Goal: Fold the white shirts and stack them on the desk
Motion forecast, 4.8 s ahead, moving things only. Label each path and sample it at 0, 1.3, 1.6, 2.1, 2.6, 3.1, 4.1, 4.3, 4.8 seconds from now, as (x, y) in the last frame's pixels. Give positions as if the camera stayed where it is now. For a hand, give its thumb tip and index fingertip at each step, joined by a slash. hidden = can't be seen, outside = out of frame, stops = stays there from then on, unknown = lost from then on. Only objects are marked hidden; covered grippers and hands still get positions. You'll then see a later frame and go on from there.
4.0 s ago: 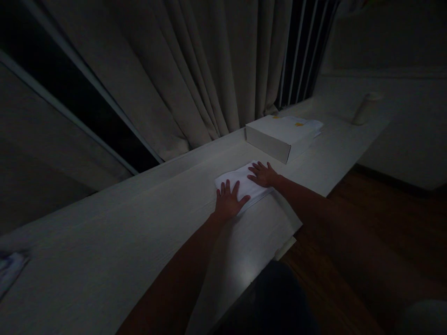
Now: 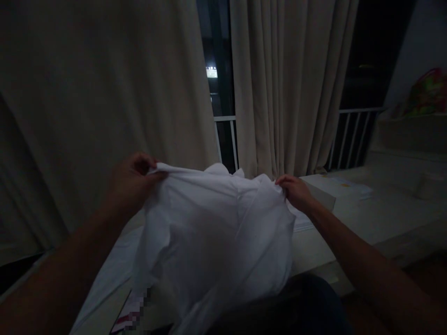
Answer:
white collared long-sleeve shirt: (217, 237) (219, 225) (223, 244) (221, 219) (225, 239) (224, 219) (223, 201) (217, 218) (214, 207)
left hand: (166, 169)/(157, 164) (153, 172)/(153, 169) (171, 192)/(171, 191) (138, 138)/(138, 138) unknown
right hand: (279, 187)/(275, 187) (282, 164)/(280, 161) (282, 181)/(281, 179) (292, 128)/(291, 129) (299, 153)/(297, 159) (293, 173)/(294, 177) (290, 170)/(286, 178) (290, 156)/(285, 164) (288, 150)/(289, 160)

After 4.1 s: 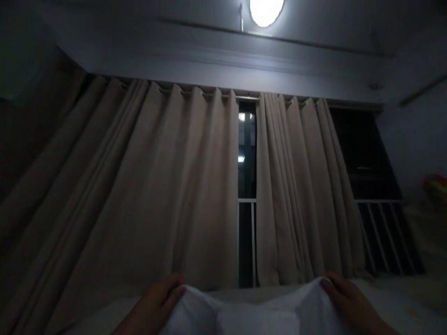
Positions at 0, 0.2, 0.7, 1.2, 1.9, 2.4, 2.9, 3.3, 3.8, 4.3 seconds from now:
white collared long-sleeve shirt: (255, 315) outside (248, 321) outside outside outside outside outside outside outside
left hand: (187, 289)/(185, 297) (186, 271)/(180, 281) (176, 278)/(171, 283) (195, 323)/outside outside outside outside outside outside outside
right hand: (325, 284)/(322, 293) (321, 268)/(318, 274) (318, 259)/(321, 269) (288, 309)/(291, 319) outside outside outside outside outside outside

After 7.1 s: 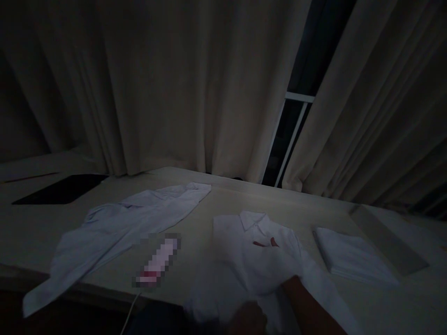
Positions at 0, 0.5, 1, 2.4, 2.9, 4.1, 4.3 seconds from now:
white collared long-sleeve shirt: (251, 274) (245, 276) (249, 274) (251, 273) (248, 273) (243, 269) (242, 270)
left hand: (259, 319)/(266, 309) (224, 257)/(225, 246) (224, 252)/(223, 239) (226, 246)/(227, 235) (219, 254)/(221, 248) (194, 249)/(197, 246) (196, 247)/(195, 245)

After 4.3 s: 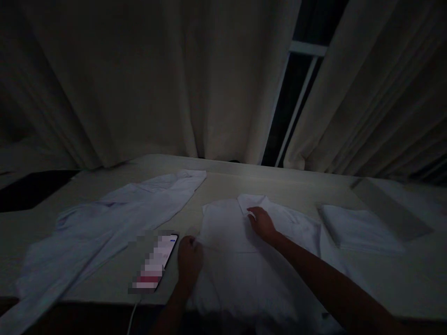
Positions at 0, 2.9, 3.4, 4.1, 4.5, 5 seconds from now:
white collared long-sleeve shirt: (251, 261) (256, 254) (276, 258) (272, 257) stops
right hand: (250, 214)/(248, 210) (314, 261)/(317, 249) (324, 238)/(322, 232) (328, 246)/(329, 237) (326, 243)/(324, 235) (332, 249)/(327, 237)

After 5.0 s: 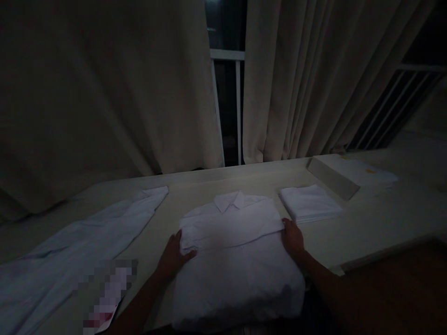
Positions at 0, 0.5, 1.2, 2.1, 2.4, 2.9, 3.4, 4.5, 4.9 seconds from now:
white collared long-sleeve shirt: (234, 254) (231, 256) (230, 252) (227, 254) (226, 252) (223, 249) (223, 243) (223, 252) (227, 266)
left hand: (194, 250)/(180, 231) (188, 251)/(178, 234) (180, 228)/(178, 226) (202, 232)/(192, 218) (201, 227)/(192, 214) (202, 218)/(194, 207) (203, 212)/(195, 202) unknown

